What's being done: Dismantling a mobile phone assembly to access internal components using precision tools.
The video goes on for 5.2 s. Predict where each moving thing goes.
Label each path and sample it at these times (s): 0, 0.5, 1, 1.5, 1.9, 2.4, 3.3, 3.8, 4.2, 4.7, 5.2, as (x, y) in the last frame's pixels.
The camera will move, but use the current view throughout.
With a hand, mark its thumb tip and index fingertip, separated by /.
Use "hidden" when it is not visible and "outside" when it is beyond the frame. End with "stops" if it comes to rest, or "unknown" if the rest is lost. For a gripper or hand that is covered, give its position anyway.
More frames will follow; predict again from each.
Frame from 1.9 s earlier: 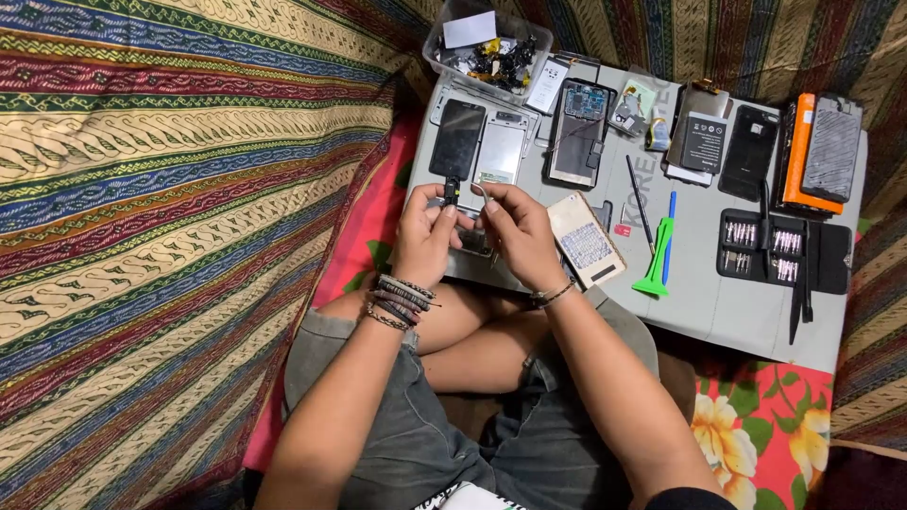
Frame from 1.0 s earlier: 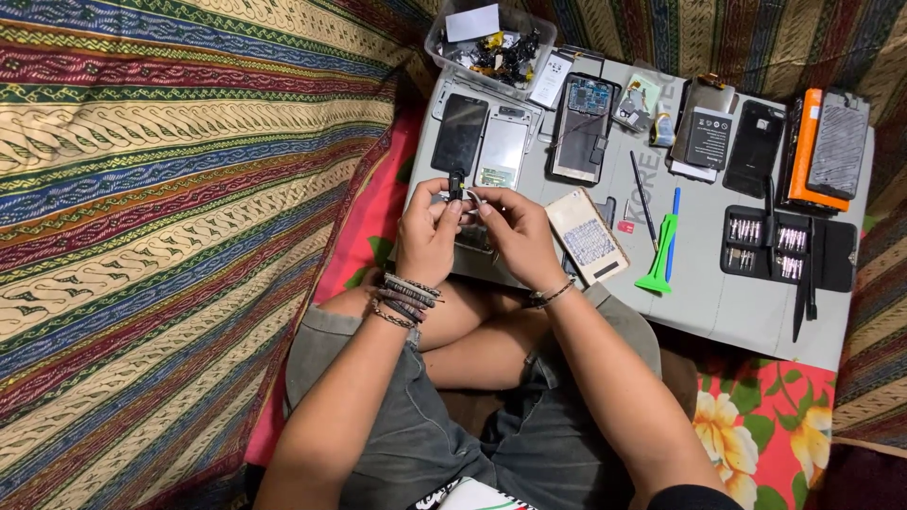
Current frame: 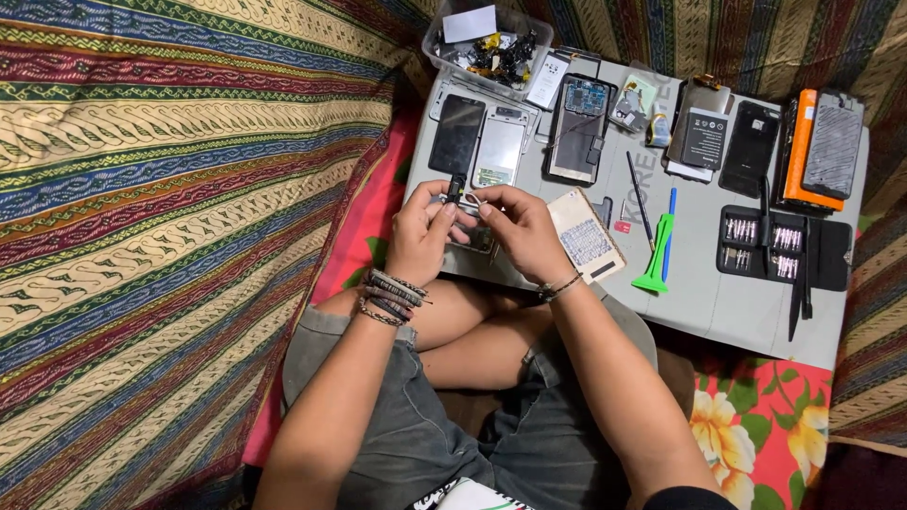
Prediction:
small black phone module: (455, 191) (453, 191) (464, 196) (471, 201) (470, 202) (448, 186) stops
curved metal tweezers: (482, 207) (483, 207) (513, 197) (517, 196) (514, 198) (480, 203) (474, 208) (476, 206) (477, 206) (481, 208) (484, 203)

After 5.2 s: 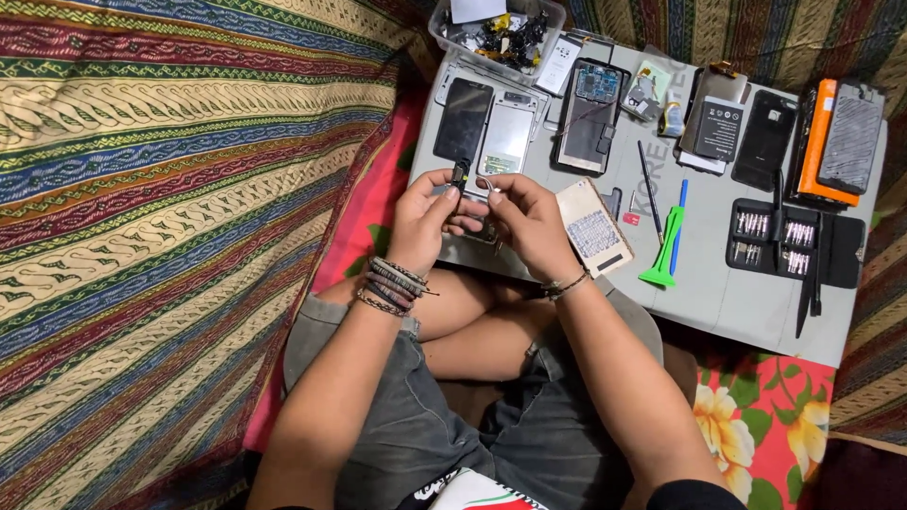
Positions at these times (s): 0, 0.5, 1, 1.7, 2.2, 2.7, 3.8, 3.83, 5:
small black phone module: (459, 177) (473, 183) (484, 191) (477, 183) (455, 175) (463, 177) stops
curved metal tweezers: (493, 193) (508, 197) (514, 199) (508, 192) (488, 186) (488, 186) (481, 192) stops
left hand: (451, 188)/(457, 175) (463, 196)/(470, 182) (474, 206)/(484, 191) (465, 196)/(472, 181) (449, 190)/(451, 174) (455, 192)/(459, 176) stops
right hand: (494, 195)/(482, 183) (490, 200)/(484, 195) (495, 202)/(491, 203) (493, 193)/(486, 192) (495, 188)/(479, 177) (490, 191)/(481, 175) (485, 196)/(477, 183) stops

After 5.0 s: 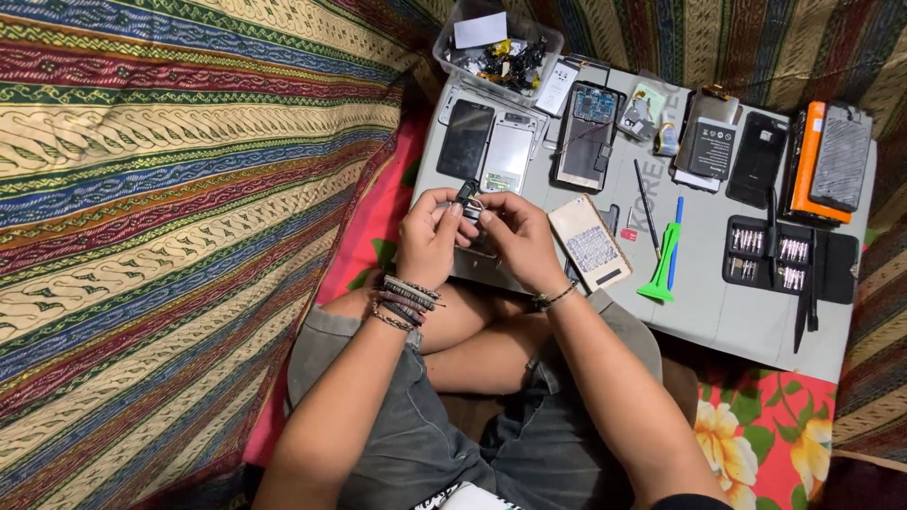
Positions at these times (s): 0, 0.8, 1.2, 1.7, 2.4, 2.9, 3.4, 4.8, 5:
small black phone module: (466, 195) (457, 192) (456, 191) (457, 193) (478, 207) (470, 207) (466, 200) (489, 194) (504, 194)
curved metal tweezers: (483, 211) (486, 209) (487, 209) (487, 208) (516, 204) (505, 205) (496, 210) (506, 205) hidden
left hand: (455, 205)/(462, 198) (446, 204)/(452, 195) (442, 203)/(451, 194) (442, 201)/(454, 194) (474, 216)/(478, 204) (476, 215)/(469, 191) (466, 201)/(473, 227) (482, 210)/(484, 213) (478, 202)/(488, 206)
right hand: (483, 214)/(475, 202) (486, 214)/(479, 201) (486, 215)/(482, 201) (487, 214)/(481, 200) (496, 202)/(493, 209) (491, 207)/(491, 219) (490, 215)/(494, 228) (488, 214)/(490, 208) (505, 202)/(512, 204)

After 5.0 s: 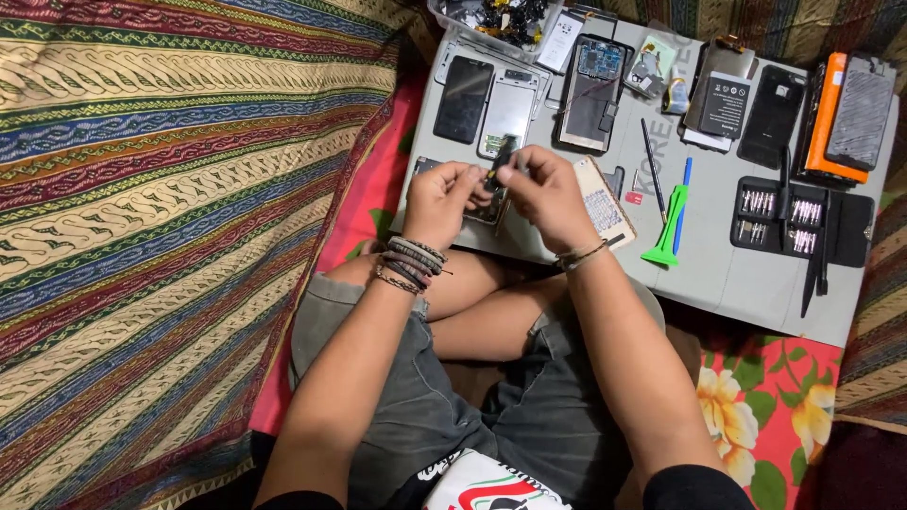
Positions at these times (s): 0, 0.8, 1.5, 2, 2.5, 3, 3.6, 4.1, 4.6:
small black phone module: (500, 162) (546, 155) hidden hidden hidden hidden hidden (538, 164) (538, 164)
opened phone body with grey camera cover: (479, 205) (458, 193) (461, 184) (462, 184) (464, 185) (467, 186) (474, 190) stops
gold precision screwdriver: hidden (503, 215) (503, 215) (503, 215) (503, 215) (503, 215) (474, 171) (429, 150) (423, 144)
left hand: (474, 170)/(484, 175) (464, 220)/(428, 164) (438, 194)/(420, 143) (436, 199)/(429, 162) (443, 202)/(430, 175) (452, 210)/(432, 182) (465, 183)/(467, 181) (420, 173)/(436, 162) (416, 167)/(428, 152)
right hand: (501, 170)/(509, 172) (538, 170)/(551, 149) (510, 187)/(528, 170) (516, 184)/(523, 175) (517, 181)/(528, 173) (534, 170)/(542, 164) (533, 155)/(530, 158) (571, 157)/(576, 153) (548, 158)/(553, 150)

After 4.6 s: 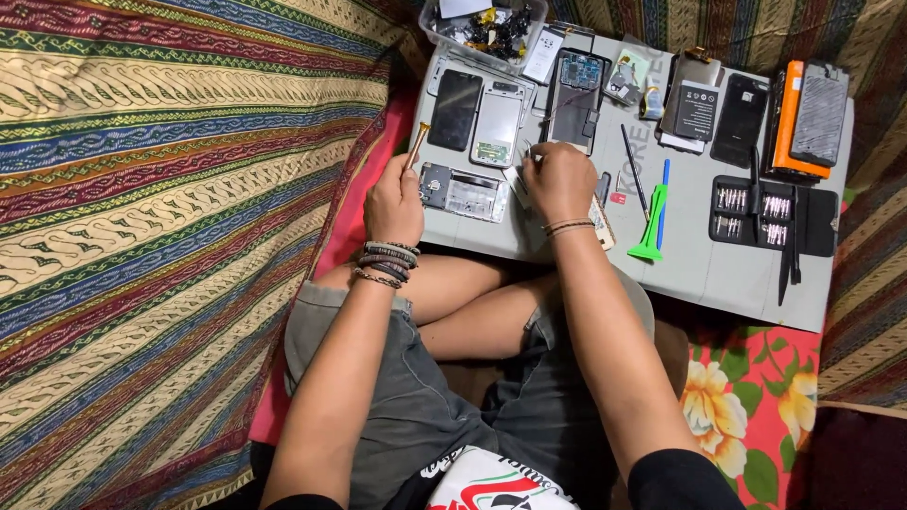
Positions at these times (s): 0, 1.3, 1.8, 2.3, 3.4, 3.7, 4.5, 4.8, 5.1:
opened phone body with grey camera cover: (463, 193) (463, 193) (455, 194) (449, 194) (433, 186) stops
gold precision screwdriver: (415, 149) (544, 134) (492, 167) (467, 172) hidden hidden hidden hidden hidden
left hand: (408, 174)/(418, 160) (424, 177)/(445, 159) (436, 209)/(425, 167) stops
right hand: (531, 162)/(536, 155) (579, 125)/(566, 128) (488, 165)/(503, 155) (463, 174)/(477, 167) (436, 168)/(441, 163) (442, 174)/(444, 165) (442, 174)/(443, 175) (437, 174)/(440, 172) (448, 182)/(443, 176)

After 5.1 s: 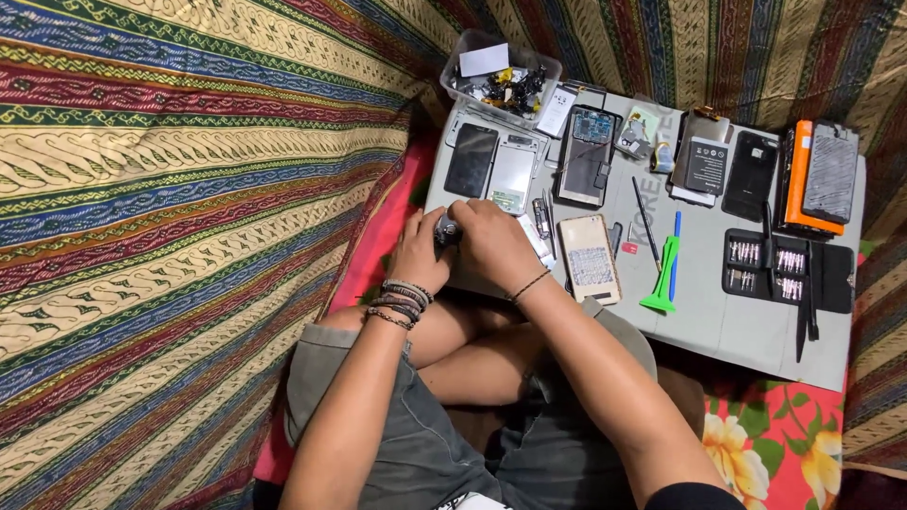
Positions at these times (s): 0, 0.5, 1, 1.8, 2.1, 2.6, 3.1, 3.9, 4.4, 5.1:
opened phone body with grey camera cover: (449, 231) (453, 233) (454, 232) (457, 233) (458, 234) (460, 235) (465, 237) (472, 238) stops
gold precision screwdriver: hidden hidden hidden hidden (471, 216) (473, 217) (481, 219) (482, 220) (504, 208) (520, 200)
left hand: (452, 247)/(442, 210) (451, 250)/(442, 211) (448, 251)/(443, 210) (448, 250)/(441, 210) (451, 250)/(442, 210) (452, 247)/(444, 212) (453, 245)/(446, 225) (462, 235)/(455, 231) (470, 228)/(454, 241) (470, 227)/(461, 233)
right hand: (467, 229)/(463, 223) (470, 230)/(466, 215) (464, 232)/(467, 213) (473, 227)/(478, 210) (478, 221)/(477, 210) (477, 223)/(477, 214) (488, 218)/(487, 212) (488, 215)/(484, 209) (512, 200)/(508, 196) (528, 194)/(524, 189)

